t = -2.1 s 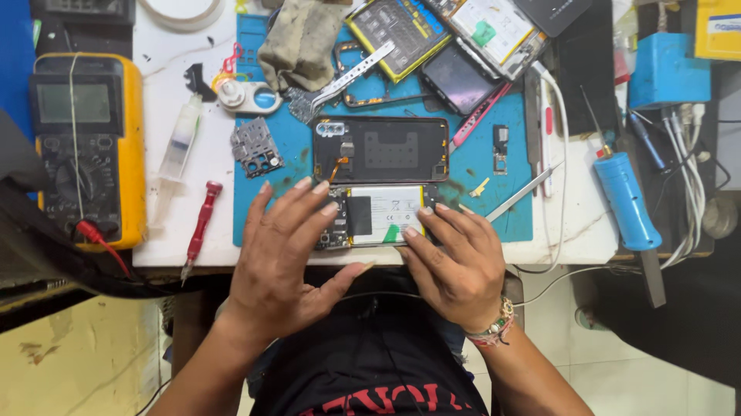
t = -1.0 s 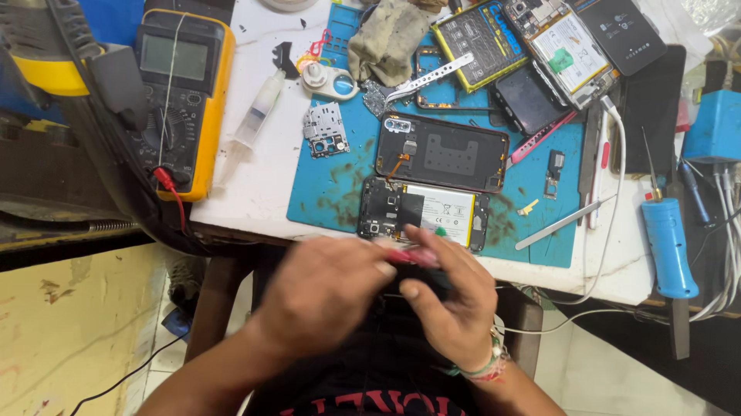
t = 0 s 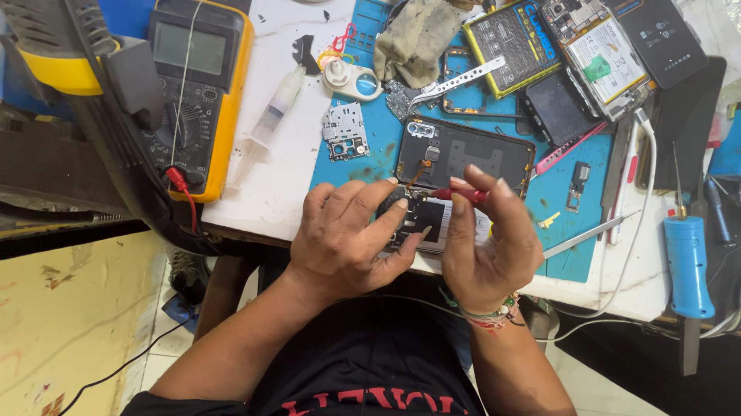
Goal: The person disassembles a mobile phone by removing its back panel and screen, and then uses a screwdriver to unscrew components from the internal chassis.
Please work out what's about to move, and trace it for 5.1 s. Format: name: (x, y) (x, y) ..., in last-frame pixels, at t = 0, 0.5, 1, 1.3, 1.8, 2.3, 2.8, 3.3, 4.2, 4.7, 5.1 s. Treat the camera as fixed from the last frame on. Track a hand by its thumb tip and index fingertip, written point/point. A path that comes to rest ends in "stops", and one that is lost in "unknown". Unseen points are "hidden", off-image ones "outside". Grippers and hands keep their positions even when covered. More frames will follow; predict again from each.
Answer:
red precision screwdriver: (459, 194) (437, 188) (444, 181) (442, 182) (458, 170) (546, 189) (705, 237) (646, 224) stops
pink craft knife: (567, 148) (567, 148) (567, 148) (567, 148) (567, 148) (567, 148) (567, 148) (567, 148) (567, 148) (555, 163) (612, 129)
phone chassis with white battery: (434, 224) (434, 221) (435, 221) (436, 221) (432, 221) (462, 227) (462, 222) (452, 222) stops
plain metal tweezers: (585, 236) (585, 236) (585, 236) (585, 236) (585, 236) (585, 236) (585, 236) (590, 235) (605, 223) stops
left hand: (413, 236)/(399, 203) (414, 236)/(402, 203) (416, 236)/(403, 203) (416, 235)/(403, 203) (413, 235)/(402, 203) (443, 198)/(445, 178) (432, 219)/(426, 170) (430, 235)/(415, 190) (424, 227)/(411, 200) stops
right hand: (458, 197)/(501, 176) (450, 186)/(457, 164) (462, 181)/(462, 155) (458, 182)/(459, 157) (466, 180)/(486, 149) (561, 191)/(627, 169) (672, 229)/(698, 216) (605, 249)/(586, 217) (619, 190)/(621, 175) (582, 175)/(559, 153) (597, 166)/(586, 151)

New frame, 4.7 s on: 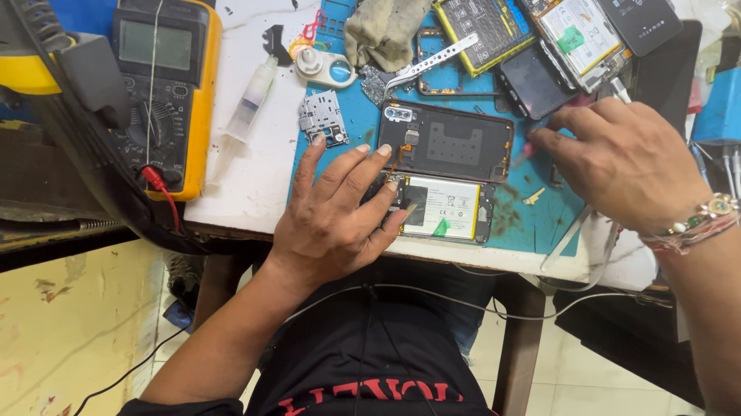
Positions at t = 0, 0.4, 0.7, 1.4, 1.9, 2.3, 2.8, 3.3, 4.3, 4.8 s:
pink craft knife: (535, 143) (588, 104) (462, 184) (408, 177) (403, 175) (405, 176) (406, 176) (411, 178) (401, 178) (413, 175)
phone chassis with white battery: (432, 208) (429, 208) (431, 208) (417, 210) stops
right hand: (562, 153)/(538, 132) (575, 142)/(563, 128) (478, 201)/(465, 161) (434, 202)/(413, 176) (431, 186)/(409, 172) (432, 187)/(413, 175) (434, 189)/(419, 175) (434, 192)/(419, 174) (430, 190)/(414, 176) (429, 182)/(419, 169)

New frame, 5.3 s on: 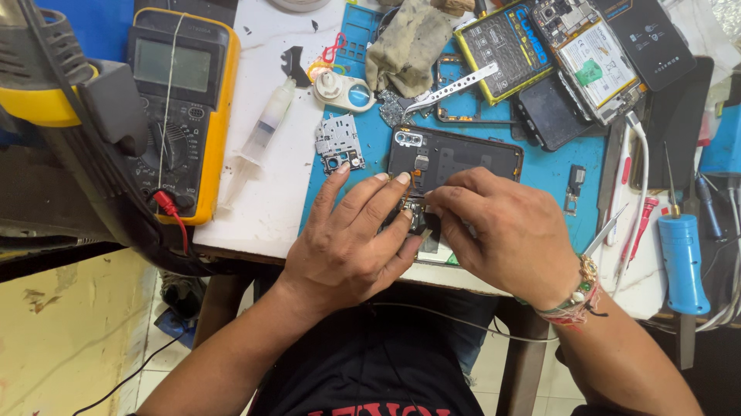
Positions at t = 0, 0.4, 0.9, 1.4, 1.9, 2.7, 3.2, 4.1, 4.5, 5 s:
pink craft knife: (421, 201) (421, 200) (461, 192) (540, 231) (557, 258) (537, 245) (644, 192) (617, 218) stops
phone chassis with white battery: (435, 236) (437, 236) (445, 238) (451, 237) (451, 237) (481, 233) (523, 233) (530, 234) (525, 233) (502, 231)
black phone back panel: (455, 161) (455, 161) (455, 161) (455, 161) (455, 161) (462, 148) (472, 140) stops
left hand: (415, 241)/(404, 213) (417, 242)/(403, 215) (418, 246)/(405, 224) (387, 230)/(384, 204) (390, 224)/(380, 197) (432, 259)/(440, 175) (451, 259)/(465, 175) (451, 256)/(468, 171) (449, 258)/(465, 173) (440, 254)/(451, 170)
right hand: (439, 215)/(433, 202) (439, 212)/(434, 202) (454, 201)/(450, 188) (517, 232)/(531, 209) (534, 255)/(548, 232) (534, 252)/(553, 217) (694, 215)/(730, 182) outside (675, 233)/(691, 225) (645, 236)/(668, 221)

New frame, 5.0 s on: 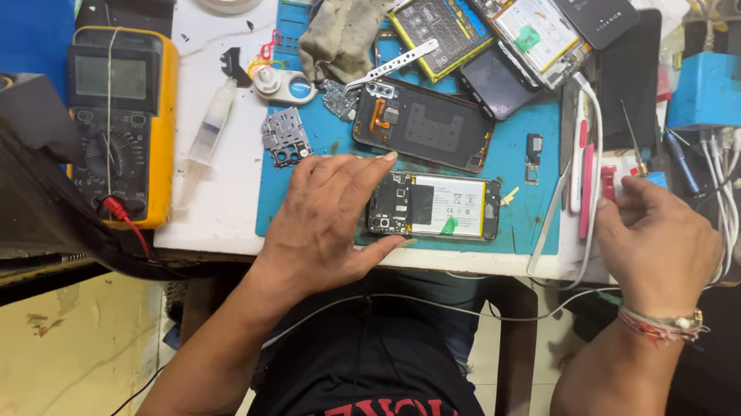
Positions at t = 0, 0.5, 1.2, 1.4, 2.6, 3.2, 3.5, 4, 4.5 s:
red precision screwdriver: (609, 188) (661, 221) (426, 224) (422, 226) (381, 237) (378, 240) (379, 236) (381, 234) (470, 211)
phone chassis with white battery: (434, 206) (423, 207) (411, 206) (410, 205) (411, 207) (416, 208) (414, 210) (412, 216) (407, 218)
left hand: (397, 241)/(388, 154) (395, 247)/(387, 156) (393, 246)/(381, 154) (393, 245)/(380, 154) (390, 244)/(378, 155) (385, 242)/(380, 156) (387, 242)/(380, 156) (390, 249)/(378, 158) (374, 231)/(374, 219)
right hand: (610, 202)/(632, 184) (670, 232)/(656, 218) (428, 230)/(473, 207) (424, 233)/(466, 214) (391, 251)/(395, 242) (388, 248)/(383, 244) (388, 245)/(387, 233) (395, 242)/(392, 228) (487, 217)/(535, 197)

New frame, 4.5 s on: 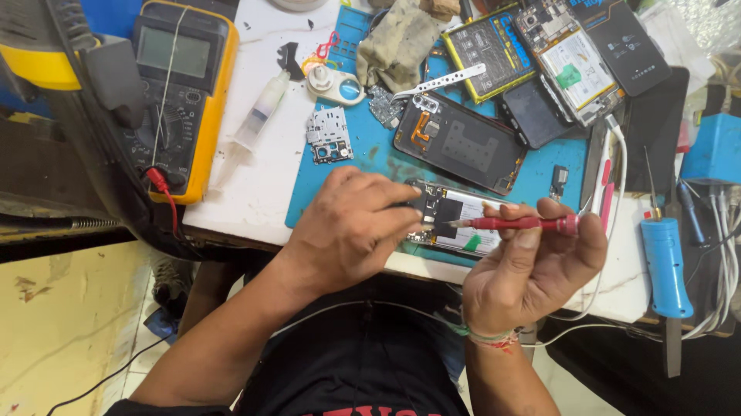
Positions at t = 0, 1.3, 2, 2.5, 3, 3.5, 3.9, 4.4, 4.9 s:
red precision screwdriver: (512, 223) (465, 249) (470, 239) (457, 240) (486, 234) (476, 192) (465, 187) (456, 186) (446, 186)
left hand: (413, 231)/(414, 219) (411, 230)/(413, 214) (397, 230)/(398, 212) (410, 252)/(411, 230) (413, 252)/(417, 229) (381, 210)/(378, 196) (386, 207)/(385, 193) (453, 153)/(464, 142) (409, 234)/(411, 140)
right hand: (523, 232)/(574, 219) (465, 256)/(475, 247) (476, 251)/(484, 236) (471, 249)/(479, 234) (500, 239)/(536, 221) (491, 199)/(525, 180) (452, 197)/(481, 180) (427, 201)/(434, 192) (437, 201)/(437, 178)

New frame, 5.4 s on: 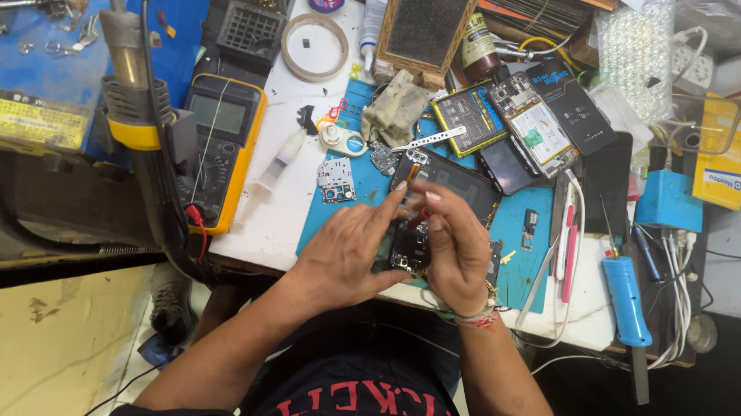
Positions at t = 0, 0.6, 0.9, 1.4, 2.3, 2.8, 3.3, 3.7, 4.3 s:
red precision screwdriver: (419, 216) (411, 220) (417, 214) (424, 212) (440, 211) (424, 216) (416, 215) (428, 201) (422, 205)
left hand: (405, 279)/(399, 180) (405, 277)/(396, 179) (404, 280)/(396, 182) (403, 282)/(395, 185) (401, 251)/(398, 240) stops
right hand: (424, 219)/(424, 199) (424, 217)/(416, 199) (425, 217)/(423, 197) (417, 218)/(436, 187) (449, 213)/(473, 189) (421, 217)/(432, 201) (422, 223)/(428, 206) (421, 213)/(428, 192) (435, 208)/(432, 187)

